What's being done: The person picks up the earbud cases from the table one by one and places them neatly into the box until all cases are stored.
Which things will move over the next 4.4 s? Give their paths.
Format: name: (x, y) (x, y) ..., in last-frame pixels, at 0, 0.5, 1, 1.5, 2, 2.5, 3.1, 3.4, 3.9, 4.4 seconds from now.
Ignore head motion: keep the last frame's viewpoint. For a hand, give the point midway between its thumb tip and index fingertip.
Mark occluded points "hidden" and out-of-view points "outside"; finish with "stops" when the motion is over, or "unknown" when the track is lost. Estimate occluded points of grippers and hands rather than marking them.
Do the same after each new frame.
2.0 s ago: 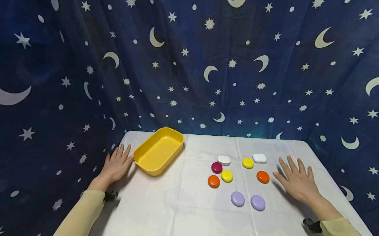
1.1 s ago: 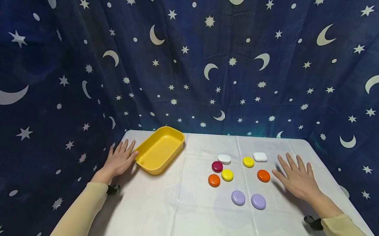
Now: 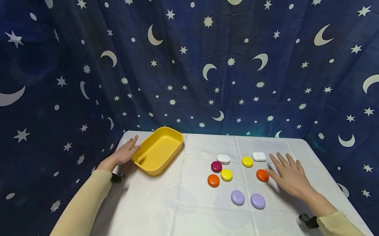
yellow plastic box: (158, 151) (158, 151) (158, 152) (169, 155) (179, 164) (182, 169) stops
left hand: (139, 140) (140, 143) (140, 147) (150, 155) (161, 165) (162, 168) (166, 155) (166, 157) stops
right hand: (271, 163) (268, 164) (268, 167) (269, 168) (271, 168) (271, 169) (269, 169) (267, 173) (266, 175) (264, 176)

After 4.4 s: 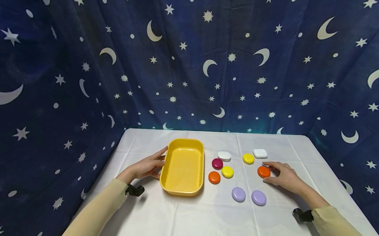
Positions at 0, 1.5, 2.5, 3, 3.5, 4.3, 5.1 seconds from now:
orange round earbud case: (264, 172) (264, 172) (223, 152) (200, 151) (187, 158) (187, 166) (187, 166)
right hand: (265, 173) (265, 174) (224, 153) (202, 153) (187, 160) (191, 159) (249, 144)

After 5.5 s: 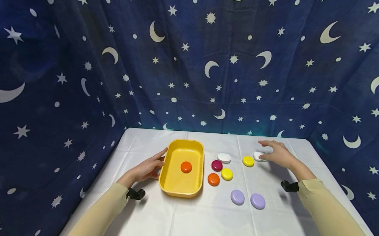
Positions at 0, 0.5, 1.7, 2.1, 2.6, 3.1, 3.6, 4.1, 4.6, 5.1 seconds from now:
white rectangular earbud case: (259, 156) (259, 156) (261, 157) (261, 157) (261, 157) (248, 148) (221, 146) (194, 151) (178, 158) (175, 163)
right hand: (260, 149) (262, 153) (262, 159) (263, 159) (262, 159) (250, 150) (222, 149) (195, 154) (180, 161) (176, 165)

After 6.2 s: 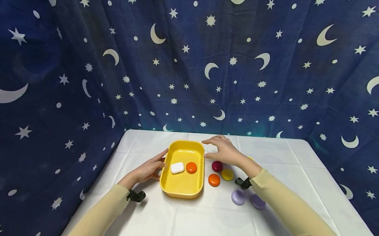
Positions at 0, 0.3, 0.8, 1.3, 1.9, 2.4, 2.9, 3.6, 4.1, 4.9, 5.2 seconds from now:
lavender round earbud case: (258, 201) (258, 201) (258, 201) (258, 201) (258, 201) (258, 201) (258, 201) (259, 201) (259, 201) (234, 172) (218, 166)
right hand: (204, 150) (219, 150) (239, 163) (251, 177) (257, 198) (257, 202) (257, 203) (258, 203) (258, 204) (234, 174) (219, 168)

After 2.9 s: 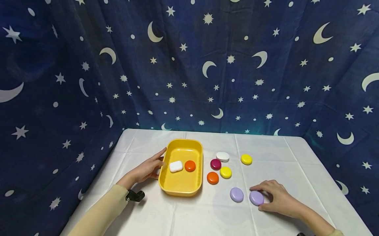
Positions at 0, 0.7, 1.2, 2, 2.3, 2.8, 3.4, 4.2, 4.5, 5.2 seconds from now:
lavender round earbud case: (256, 198) (257, 198) (257, 198) (232, 170) (216, 164) (201, 160) (188, 170) (184, 175) stops
right hand: (255, 200) (256, 200) (256, 201) (233, 172) (217, 166) (201, 163) (189, 174) (195, 163) (199, 160) (224, 151)

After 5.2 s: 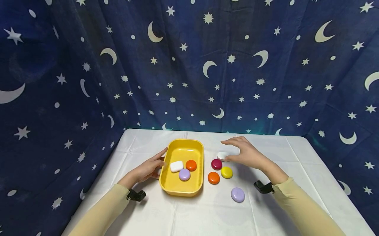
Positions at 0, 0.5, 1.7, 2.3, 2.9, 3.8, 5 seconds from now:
yellow round earbud case: (247, 159) (247, 159) (247, 159) (247, 159) (247, 159) (238, 153) (202, 153)
right hand: (224, 151) (237, 150) (248, 158) (248, 161) (248, 161) (239, 154) (202, 156)

